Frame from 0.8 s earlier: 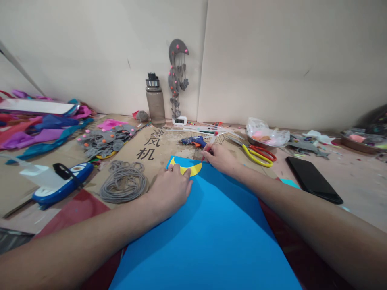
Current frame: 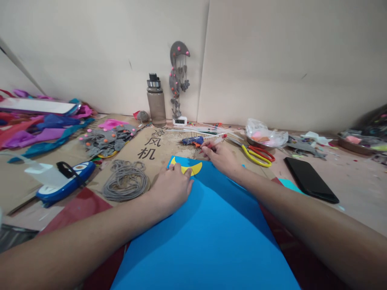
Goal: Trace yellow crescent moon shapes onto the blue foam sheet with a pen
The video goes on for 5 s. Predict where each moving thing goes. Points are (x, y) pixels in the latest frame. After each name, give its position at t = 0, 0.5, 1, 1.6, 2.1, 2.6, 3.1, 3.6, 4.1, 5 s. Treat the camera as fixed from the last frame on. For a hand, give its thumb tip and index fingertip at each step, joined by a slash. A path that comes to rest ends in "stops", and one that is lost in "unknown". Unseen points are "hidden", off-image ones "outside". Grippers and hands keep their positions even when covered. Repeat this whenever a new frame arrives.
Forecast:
clear pen with red ends: (215, 143) (205, 156) (207, 157) (207, 157) (208, 157) (210, 155) (208, 150) (189, 144) (186, 145) (184, 144)
left hand: (191, 180)/(189, 171) (191, 180)/(185, 171) (176, 165)/(177, 170) (183, 167)/(176, 170) (210, 190)/(199, 182) (237, 212)/(205, 179) (235, 211)/(207, 182) (235, 212)/(209, 180) (235, 212)/(210, 179) (235, 211)/(212, 182)
right hand: (203, 148)/(201, 152) (195, 158)/(192, 161) (196, 158)/(192, 163) (195, 158)/(193, 162) (195, 158)/(193, 164) (196, 156)/(195, 159) (196, 154)/(194, 158) (177, 149)/(176, 153) (175, 150)/(176, 154) (175, 152)/(174, 156)

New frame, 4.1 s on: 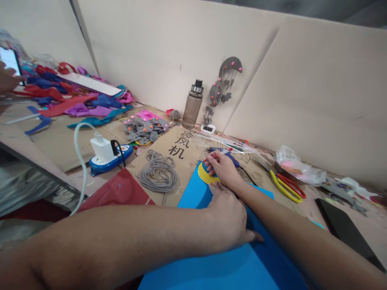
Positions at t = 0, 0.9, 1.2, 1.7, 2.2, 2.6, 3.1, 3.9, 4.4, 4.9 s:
clear pen with red ends: (219, 155) (217, 154) (216, 154) (214, 155) (213, 157) (214, 159) (215, 161) (256, 170) (249, 182) (248, 182)
left hand: (263, 240)/(236, 196) (264, 240)/(236, 199) (263, 239)/(236, 201) (263, 239)/(237, 202) (263, 238)/(238, 200) (262, 238)/(238, 199) (263, 238)/(237, 197) (262, 237)/(234, 195) (259, 231)/(232, 192) (212, 174)/(213, 177)
right hand: (206, 156)/(207, 160) (206, 158)/(205, 162) (204, 158)/(204, 163) (203, 161)/(203, 165) (202, 165)/(202, 169) (203, 167)/(203, 172) (205, 170)/(205, 176) (234, 165)/(227, 166) (236, 177)/(229, 176) (235, 177)/(228, 176)

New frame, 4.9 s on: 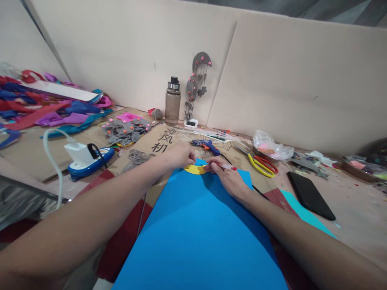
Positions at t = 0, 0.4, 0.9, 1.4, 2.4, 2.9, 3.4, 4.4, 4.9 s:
yellow crescent moon template: (194, 170) (194, 170) (194, 170) (194, 170) (194, 170) (194, 170) (194, 170) (173, 162) (169, 160)
clear pen with red ends: (223, 166) (222, 165) (222, 162) (204, 161) (204, 161) (210, 162) (215, 163) (231, 161) (234, 160)
left hand: (193, 164)/(194, 166) (192, 169)/(191, 168) (192, 169)/(191, 169) (189, 168)/(190, 169) (191, 171)/(190, 169) (193, 170)/(191, 169) (191, 169)/(191, 168) (178, 165)/(174, 158) (171, 169)/(166, 157)
right hand: (211, 163)/(207, 164) (211, 164)/(207, 164) (205, 160)/(199, 162) (190, 164)/(191, 172) (191, 165)/(191, 173) (197, 167)/(198, 174) (202, 167)/(204, 174) (217, 158)/(213, 159) (221, 156)/(217, 158)

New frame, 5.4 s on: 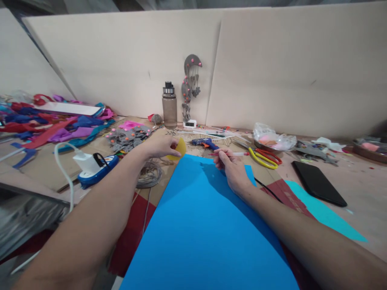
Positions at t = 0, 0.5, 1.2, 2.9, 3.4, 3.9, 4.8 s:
yellow crescent moon template: (178, 151) (201, 164) (202, 168) (204, 168) (192, 165) stops
clear pen with red ends: (234, 154) (234, 153) (234, 154) (224, 160) (215, 163) stops
left hand: (181, 155)/(173, 153) (200, 171)/(202, 161) (199, 170)/(202, 170) (199, 172)/(200, 174) (186, 159)/(192, 161) unknown
right hand: (220, 151)/(216, 154) (221, 150)/(218, 153) (221, 150)/(218, 153) (213, 156)/(209, 155) (210, 161)/(204, 160) stops

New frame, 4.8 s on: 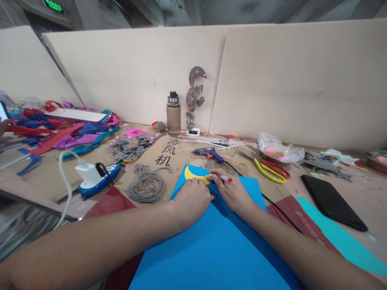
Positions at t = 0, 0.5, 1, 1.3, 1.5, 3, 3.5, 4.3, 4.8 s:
yellow crescent moon template: (193, 176) (193, 176) (193, 176) (196, 178) (197, 177) (198, 177) (202, 178) (206, 179) (201, 174)
clear pen with red ends: (221, 177) (221, 179) (220, 181) (232, 174) (240, 171) (234, 173) stops
right hand: (213, 174)/(206, 173) (212, 175)/(205, 176) (210, 176)/(205, 176) (221, 168)/(215, 168) (228, 164)/(223, 162) (223, 169)/(217, 169) (226, 167)/(220, 170) (226, 167)/(221, 171) (224, 168)/(220, 174)

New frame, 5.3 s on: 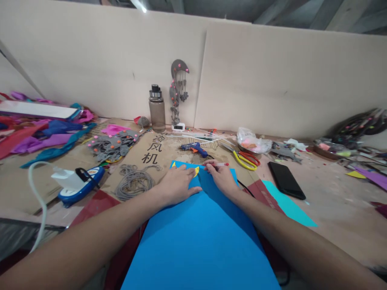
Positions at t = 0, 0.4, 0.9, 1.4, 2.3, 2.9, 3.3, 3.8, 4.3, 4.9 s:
clear pen with red ends: (217, 164) (223, 153) (215, 149) (212, 158) stops
right hand: (208, 164)/(204, 169) (211, 156)/(208, 160) (204, 150)/(202, 158) (204, 159)/(203, 165) (203, 160)/(203, 168) (202, 159)/(203, 166) stops

